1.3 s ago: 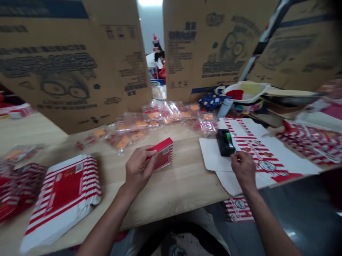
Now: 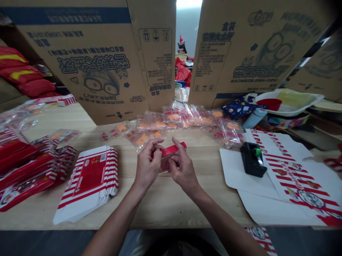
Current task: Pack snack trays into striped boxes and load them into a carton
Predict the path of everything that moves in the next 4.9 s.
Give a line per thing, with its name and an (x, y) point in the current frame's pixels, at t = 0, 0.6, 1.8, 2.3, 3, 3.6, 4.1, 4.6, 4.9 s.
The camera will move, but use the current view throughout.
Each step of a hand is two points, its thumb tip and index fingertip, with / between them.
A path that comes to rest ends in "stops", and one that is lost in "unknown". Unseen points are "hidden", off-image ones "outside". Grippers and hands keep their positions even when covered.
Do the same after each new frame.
red and white striped box: (170, 156) (160, 149) (149, 180) (159, 187) (167, 202) (177, 215) (181, 226) (182, 227) (180, 231)
clear plastic snack tray: hidden hidden hidden (190, 151) (198, 146) (177, 140) (177, 146) (176, 153) (176, 157)
left hand: (161, 150)/(163, 142) (153, 150)/(153, 149) (163, 159)/(163, 159) (163, 156)/(163, 160) (159, 166)/(159, 170) (165, 174)/(166, 178) (162, 181)/(160, 178) (162, 183)/(162, 184) (160, 180)/(154, 183)
right hand: (169, 162)/(173, 140) (164, 159)/(158, 141) unknown

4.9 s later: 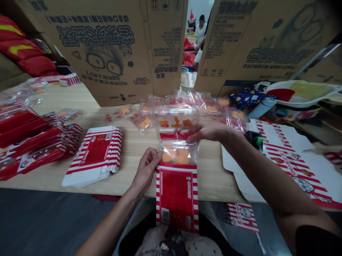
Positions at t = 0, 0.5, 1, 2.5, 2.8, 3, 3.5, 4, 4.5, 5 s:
clear plastic snack tray: (178, 135) (180, 137) (178, 139) (156, 142) (161, 137) (160, 137) (179, 142) (168, 157) (173, 159) (174, 165)
left hand: (162, 154)/(156, 158) (163, 159)/(161, 161) (163, 164)/(164, 157) (157, 158)/(158, 153) (156, 157)/(159, 160) (159, 157)/(161, 153) (174, 160)/(176, 154) (160, 152)/(167, 153) (163, 154)/(162, 158) (167, 171)/(166, 170)
right hand: (188, 144)/(181, 141) (193, 145)/(185, 142) (191, 150)/(192, 147) (188, 157)/(182, 154) (186, 151)/(180, 152) (197, 158)/(190, 162) (187, 121)/(172, 116) (179, 153)/(173, 155) (190, 158)/(184, 158) (189, 162)/(188, 167)

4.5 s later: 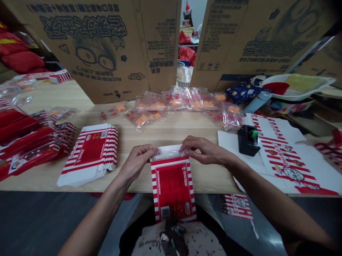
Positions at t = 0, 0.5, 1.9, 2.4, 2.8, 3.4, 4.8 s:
red and white striped box: (173, 188) (175, 190) (168, 139) (167, 138) (166, 139) (170, 142) (179, 146)
clear plastic snack tray: (170, 154) (171, 160) (168, 138) hidden hidden hidden hidden
left hand: (159, 150)/(158, 154) (163, 166)/(162, 165) (150, 136)/(152, 139) (155, 138)/(154, 137) (159, 138)/(160, 137) (158, 139)/(163, 137) (167, 145)/(175, 139)
right hand: (187, 153)/(180, 153) (186, 157)/(185, 162) (186, 144)/(184, 132) (186, 134)/(181, 133) (186, 133)/(179, 131) (186, 135)/(183, 137) (200, 137)/(194, 133)

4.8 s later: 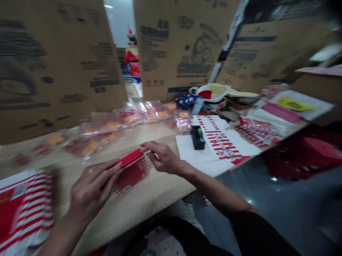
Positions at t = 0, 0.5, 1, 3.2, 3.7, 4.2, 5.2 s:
red and white striped box: (130, 173) (167, 164) (169, 159) hidden outside stops
red and white striped box: (13, 210) (13, 210) (13, 210) (13, 210) outside (108, 182) (134, 164)
left hand: (120, 176)/(126, 167) (148, 163)/(150, 158) (151, 161)/(151, 159) unknown
right hand: (156, 153)/(148, 152) (202, 136)/(202, 138) (204, 144)/(206, 148) unknown

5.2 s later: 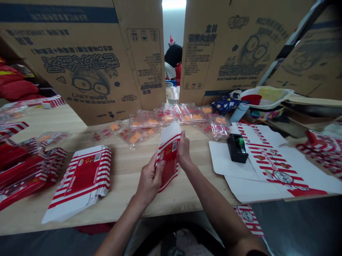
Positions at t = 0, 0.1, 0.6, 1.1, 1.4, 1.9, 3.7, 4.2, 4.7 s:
red and white striped box: (168, 156) (171, 155) (170, 173) (173, 188) (175, 193) (177, 194) hidden hidden (157, 147)
left hand: (163, 162)/(164, 157) (163, 164)/(160, 160) (157, 160)/(154, 152) (159, 158)/(157, 154) (163, 164)/(165, 162) (170, 169)/(170, 162) unknown
right hand: (183, 128)/(178, 142) (187, 127)/(180, 138) (178, 148)/(177, 142) (178, 159)/(174, 152) (181, 163)/(178, 162) (180, 167)/(181, 168) unknown

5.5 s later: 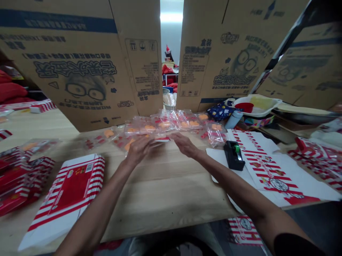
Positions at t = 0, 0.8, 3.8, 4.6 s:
red and white striped box: (160, 141) (166, 203) (182, 170) (167, 170)
left hand: (154, 146)/(158, 143) (161, 178)/(157, 162) (175, 168)/(177, 164) (167, 174)/(163, 165)
right hand: (176, 143)/(167, 140) (174, 168)/(167, 168) (245, 175)/(247, 181) (171, 169)/(171, 152)

